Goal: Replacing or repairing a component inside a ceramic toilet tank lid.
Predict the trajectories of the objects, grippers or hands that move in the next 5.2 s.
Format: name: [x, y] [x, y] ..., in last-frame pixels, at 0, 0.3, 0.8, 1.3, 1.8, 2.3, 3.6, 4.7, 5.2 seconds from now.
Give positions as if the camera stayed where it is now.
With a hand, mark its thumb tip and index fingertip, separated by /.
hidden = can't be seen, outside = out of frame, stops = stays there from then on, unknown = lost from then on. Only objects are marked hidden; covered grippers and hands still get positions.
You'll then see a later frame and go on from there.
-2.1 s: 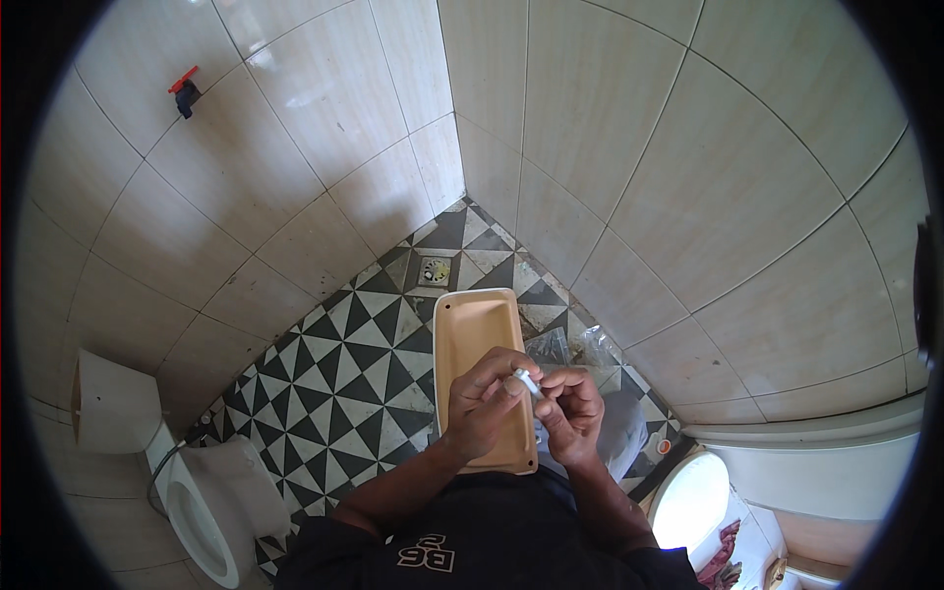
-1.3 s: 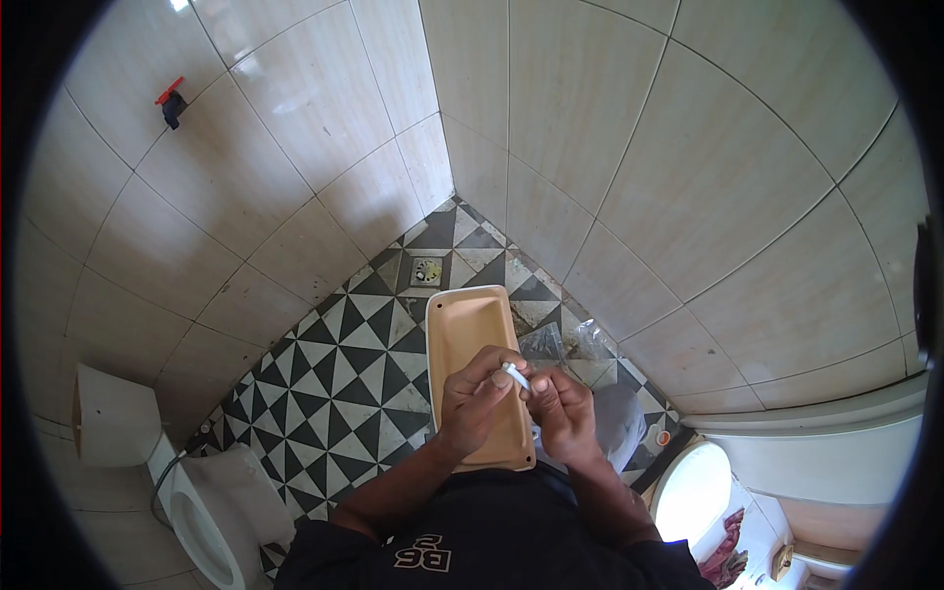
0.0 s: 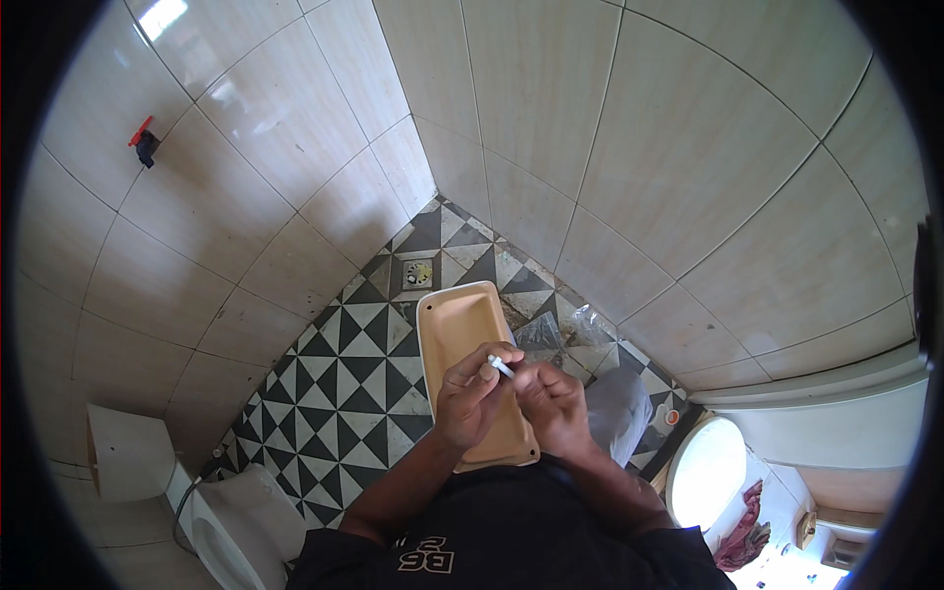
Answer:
flush button with white plastic rods: [500, 366] [501, 362] [500, 362] [498, 358] [495, 360] [497, 350] [498, 380] [473, 376] [474, 374]
left hand: [487, 371]/[508, 358] [485, 366]/[507, 352] [484, 368]/[506, 355] [483, 359]/[504, 346] [482, 358]/[500, 347] [483, 351]/[498, 335] [486, 382]/[495, 370] [484, 388]/[474, 378] [481, 385]/[473, 379]
right hand: [520, 375]/[519, 388] [521, 372]/[512, 388] [517, 368]/[512, 384] [514, 373]/[520, 381] [522, 365]/[516, 395] [524, 375]/[519, 390] [527, 381]/[532, 382] [481, 378]/[501, 379] [490, 383]/[486, 372]

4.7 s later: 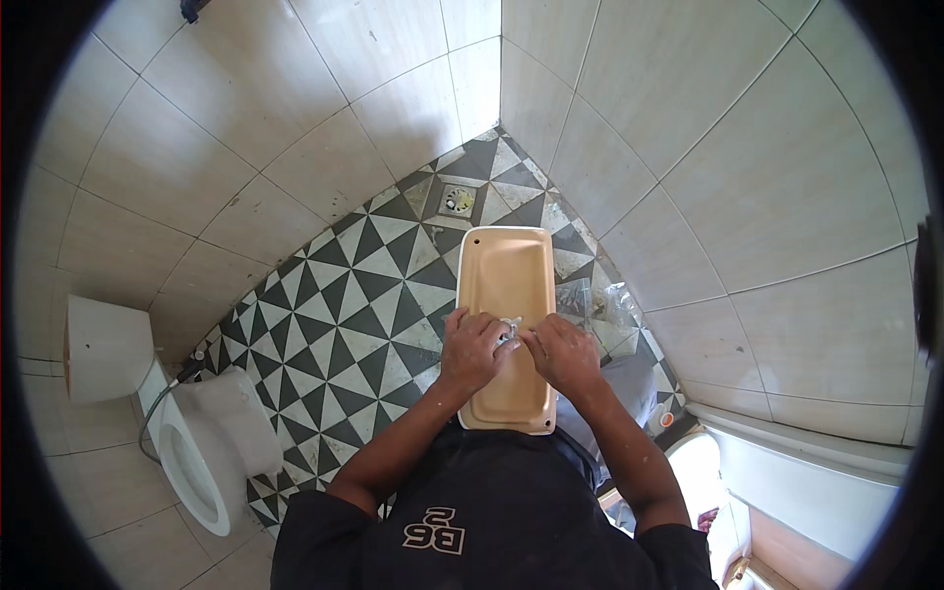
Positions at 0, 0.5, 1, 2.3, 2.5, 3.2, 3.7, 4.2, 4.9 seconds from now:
right hand: [521, 334]/[540, 340] [529, 341]/[527, 329] [523, 337]/[532, 334] [532, 341]/[544, 337] [533, 337]/[551, 335] [534, 341]/[540, 331] [538, 342]/[548, 336] [533, 338]/[541, 328] [542, 341]/[543, 333]

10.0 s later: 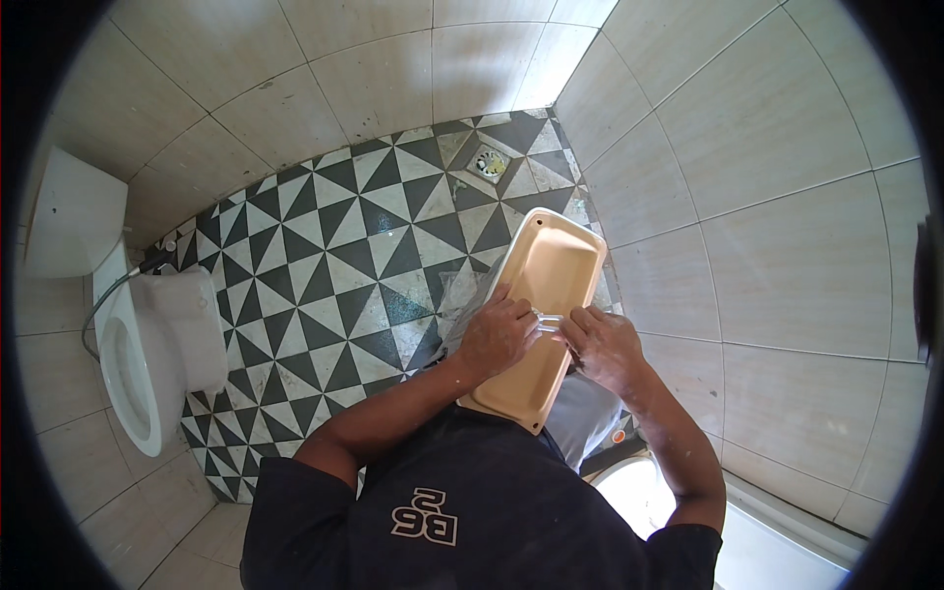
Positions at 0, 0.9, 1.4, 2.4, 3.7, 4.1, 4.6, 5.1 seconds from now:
flush button with white plastic rods: [544, 322] [548, 325] [547, 325] [546, 325] [585, 350] stops
left hand: [539, 333]/[531, 325] [540, 334]/[534, 328] [542, 337]/[536, 328] [541, 338]/[535, 329] [574, 358]/[573, 350] stops
right hand: [554, 338]/[570, 331] [563, 338]/[578, 333] [559, 339]/[570, 335] [568, 343]/[567, 334] [595, 370]/[607, 367] [598, 372]/[611, 368] [594, 366]/[611, 366] [600, 371]/[607, 369]

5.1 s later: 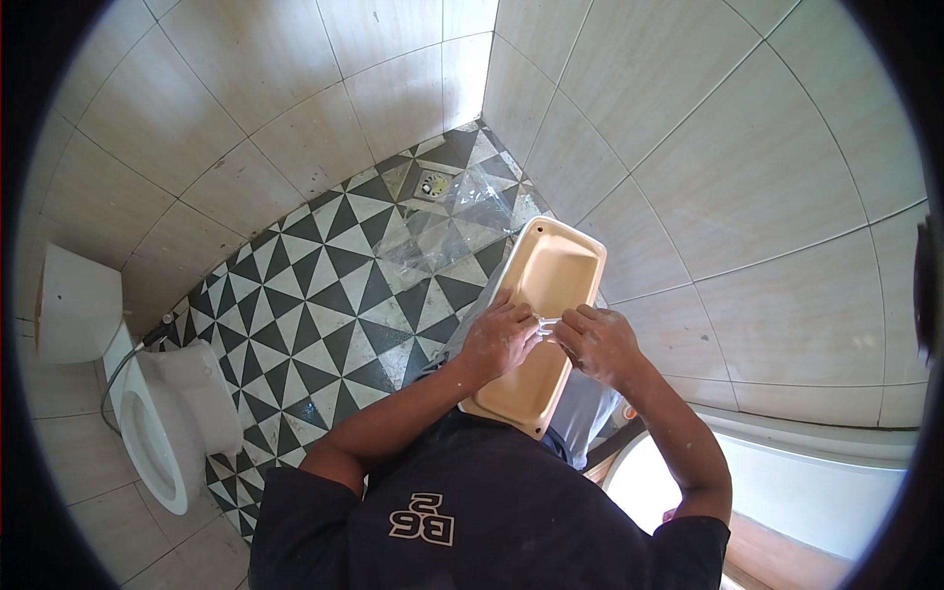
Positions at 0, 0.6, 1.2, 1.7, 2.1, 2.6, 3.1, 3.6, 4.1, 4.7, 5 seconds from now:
flush button with white plastic rods: [544, 324] [543, 327] [538, 323] [539, 326] [533, 323] [539, 327] [533, 324] [517, 323] stops
left hand: [539, 339]/[535, 329] [539, 338]/[534, 329] [536, 338]/[530, 328] [535, 340]/[530, 331] [531, 332]/[525, 325] [538, 337]/[531, 328] [534, 335]/[527, 328] [517, 331]/[511, 325] stops
right hand: [561, 340]/[567, 336] [555, 338]/[565, 334] [548, 335]/[563, 335] [551, 339]/[560, 334] [548, 335]/[557, 329] [554, 331]/[552, 326] [560, 334]/[541, 329] [528, 334]/[541, 335] [551, 345]/[539, 330] [532, 336]/[547, 335] [535, 343]/[538, 334]

